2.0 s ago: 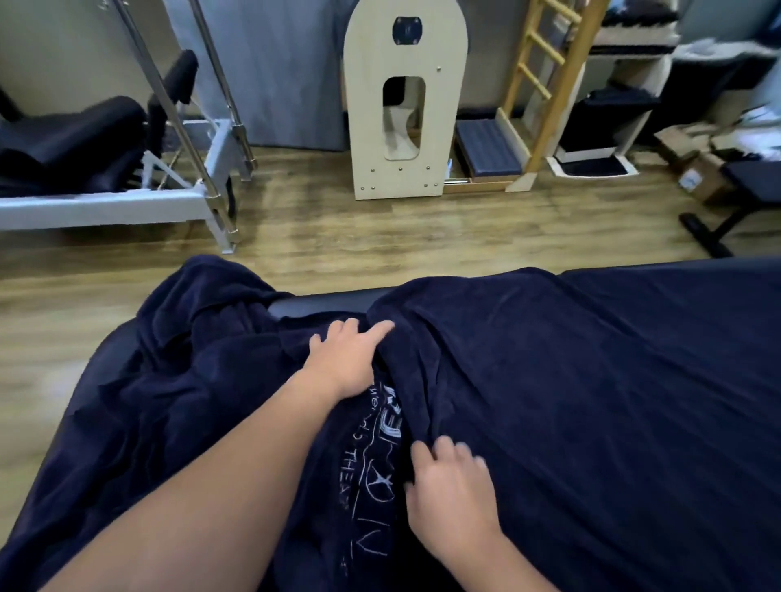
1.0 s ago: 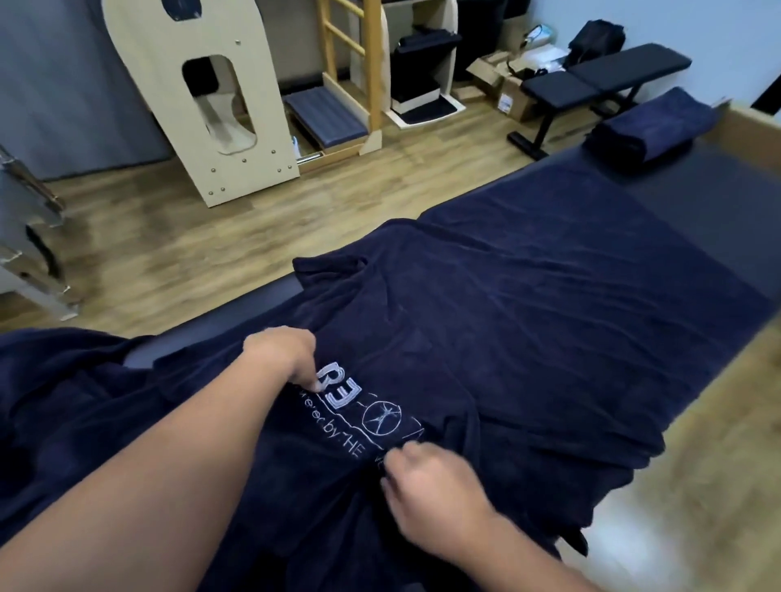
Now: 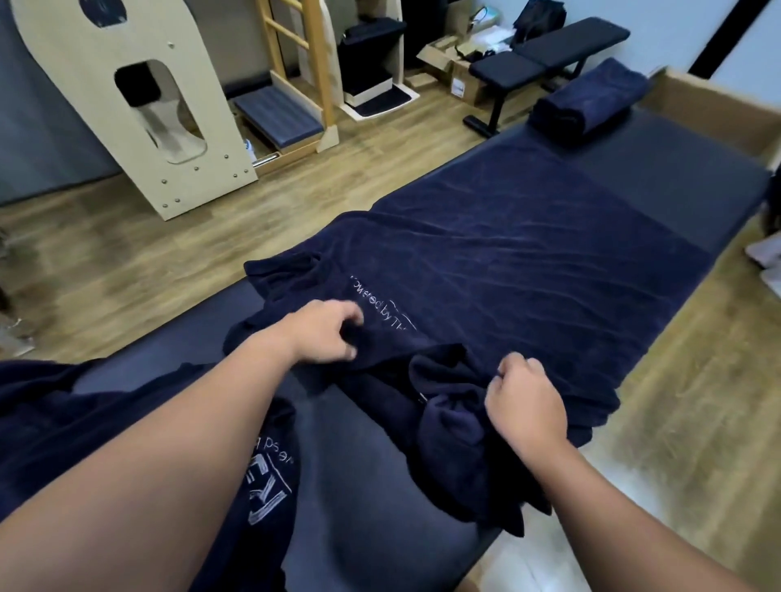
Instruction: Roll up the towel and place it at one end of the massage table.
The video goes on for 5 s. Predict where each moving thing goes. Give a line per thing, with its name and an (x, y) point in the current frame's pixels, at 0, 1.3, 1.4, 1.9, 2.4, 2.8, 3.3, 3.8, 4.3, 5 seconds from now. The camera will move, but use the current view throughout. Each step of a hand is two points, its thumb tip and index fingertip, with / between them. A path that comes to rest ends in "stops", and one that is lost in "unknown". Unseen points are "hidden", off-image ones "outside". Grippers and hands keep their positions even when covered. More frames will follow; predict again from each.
navy towel with white logo: (482, 299) (525, 296) (522, 296) (558, 291) (578, 251) (586, 248) (562, 242) (527, 234) (507, 224) (499, 227)
left hand: (351, 354)/(362, 321) (446, 222)/(451, 211) (470, 212)/(474, 201) (548, 168)/(548, 163) (588, 145)/(589, 144) (605, 169)/(600, 152) (558, 211)/(549, 206) (496, 184)/(495, 191) (483, 161)/(489, 162) (504, 191)/(483, 161)
right hand: (501, 373)/(504, 378) (659, 369)/(627, 360) (684, 349)/(662, 342) (758, 289)/(724, 263) (747, 280)/(707, 249) (735, 272)/(717, 271) (643, 237)/(626, 223) (563, 198)/(556, 190) (524, 153)/(521, 157) (545, 140)/(543, 133)

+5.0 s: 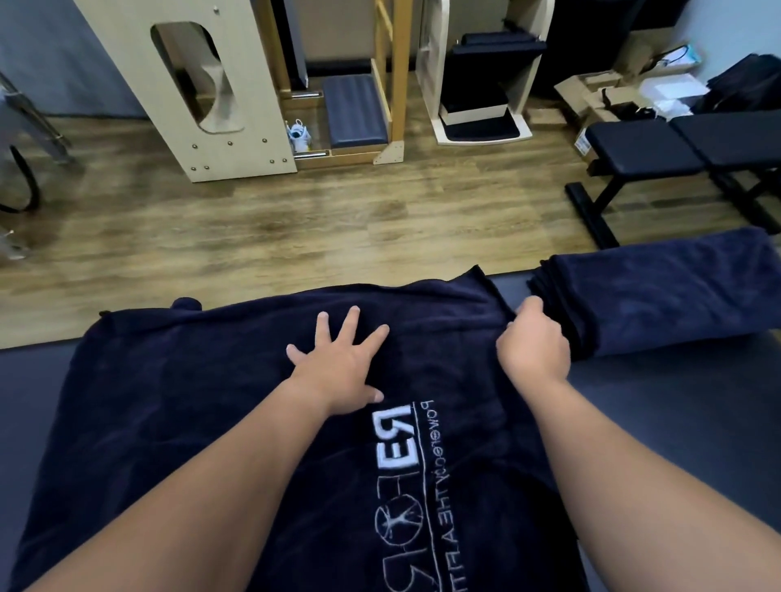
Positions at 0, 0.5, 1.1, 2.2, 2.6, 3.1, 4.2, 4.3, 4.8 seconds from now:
navy towel with white logo: (323, 458) (323, 460) (295, 478) (238, 488) (245, 487) (229, 535) (247, 572) (249, 570) outside
left hand: (380, 395)/(385, 325) (365, 389)/(359, 332) (137, 351)/(130, 333) (61, 325)/(41, 321) (25, 330)/(28, 322) (43, 464)/outside outside outside outside
right hand: (519, 333)/(525, 318) (384, 375)/(389, 327) (252, 448)/(210, 366) (193, 465)/(205, 348) (203, 440)/(221, 333) (122, 531)/(136, 462) outside/(116, 532) outside/(121, 526) outside

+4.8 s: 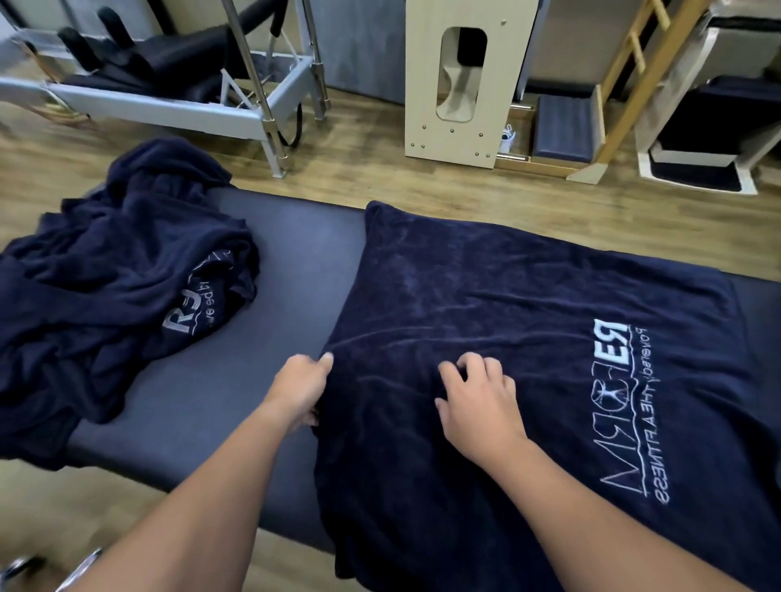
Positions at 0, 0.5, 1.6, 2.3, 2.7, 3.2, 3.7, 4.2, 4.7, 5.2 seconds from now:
navy towel with white logo: (537, 391) (542, 407) (507, 448) (523, 436) (524, 405) (527, 389) (526, 380) (512, 375) (501, 348) (499, 342)
left hand: (327, 361)/(320, 380) (394, 456)/(370, 474) (250, 505)/(224, 512) (342, 461)/(333, 432) (308, 352)/(318, 352) (357, 356)/(356, 367) (376, 342)/(367, 360) (291, 333)/(293, 342) (361, 261)/(344, 275) (373, 217)/(383, 190)
right hand: (435, 408)/(445, 378) (401, 471)/(399, 405) (426, 542)/(441, 480) (487, 523)/(514, 511) (451, 417)/(456, 383) (448, 372)/(434, 337) (441, 369)/(431, 330) (428, 360)/(431, 316) (452, 283)/(465, 279) (540, 245)/(537, 240)

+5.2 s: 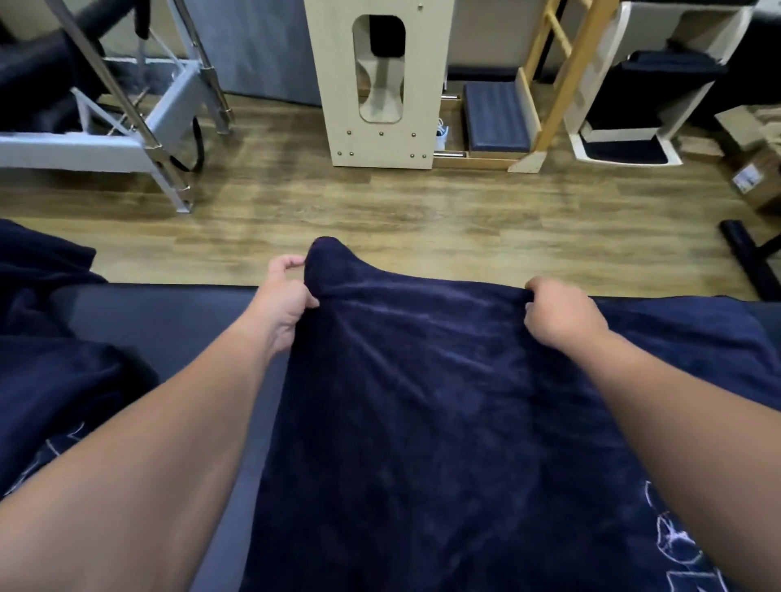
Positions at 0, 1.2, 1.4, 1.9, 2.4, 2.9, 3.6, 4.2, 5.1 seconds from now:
navy towel with white logo: (525, 470) (547, 449) (546, 444) (535, 454) (542, 508) outside outside outside outside
left hand: (310, 307)/(318, 265) (501, 320)/(519, 283) (527, 313)/(538, 284) (560, 363)/(552, 338) outside/(723, 544) outside outside outside outside
right hand: (541, 307)/(533, 297) (723, 310)/(704, 299) (706, 298)/(706, 278) (654, 387)/(651, 353) outside outside outside outside outside

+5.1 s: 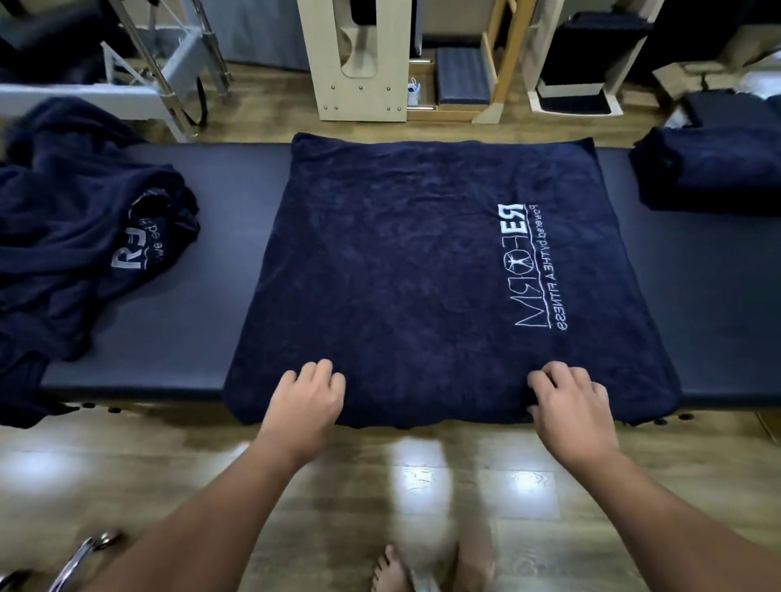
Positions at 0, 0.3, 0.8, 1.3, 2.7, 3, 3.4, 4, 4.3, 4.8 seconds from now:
navy towel with white logo: (449, 271) (444, 273) (457, 235) (454, 200) (449, 237) (450, 236) (454, 234) stops
left hand: (298, 433)/(315, 413) (311, 423)/(319, 399) (335, 252)/(343, 242) (358, 236)/(359, 219) (338, 288)/(339, 267) (321, 269)/(330, 257) (314, 173)/(316, 169) (375, 198)/(368, 189) (393, 181)/(397, 155) (412, 167)/(406, 162)
right hand: (537, 424)/(539, 399) (558, 393)/(554, 383) (558, 271)/(545, 267) (504, 249)/(508, 236) (551, 314)/(542, 276) (569, 283)/(557, 254) (573, 199)/(566, 191) (515, 181)/(515, 176) (524, 176)/(518, 171) (565, 172)/(559, 173)

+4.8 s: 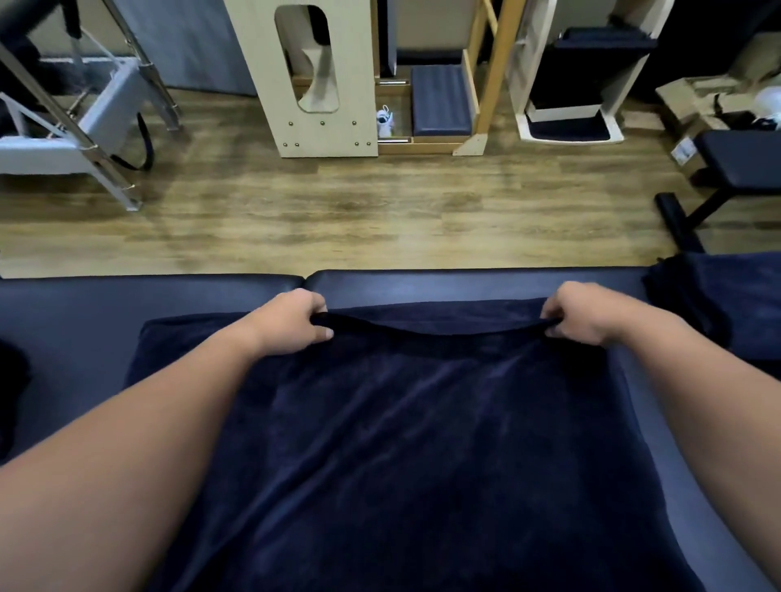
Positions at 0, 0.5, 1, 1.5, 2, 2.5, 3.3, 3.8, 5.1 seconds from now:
navy towel with white logo: (397, 446) (395, 441) (399, 443) (324, 452) (279, 477) (304, 466) (360, 471) (346, 492) (345, 478)
left hand: (330, 329)/(320, 322) (333, 306)/(335, 305) (208, 408)/(203, 395) (117, 490)/(90, 524) (72, 556)/outside (138, 564)/(130, 506) (145, 563)/(151, 507) outside (320, 587)/(343, 516)
right hand: (553, 332)/(544, 328) (569, 319)/(568, 303) (348, 372)/(353, 330) (165, 359)/(165, 338) (136, 340)/(150, 331) (138, 456)/(130, 405) (354, 563)/(366, 582) outside outside

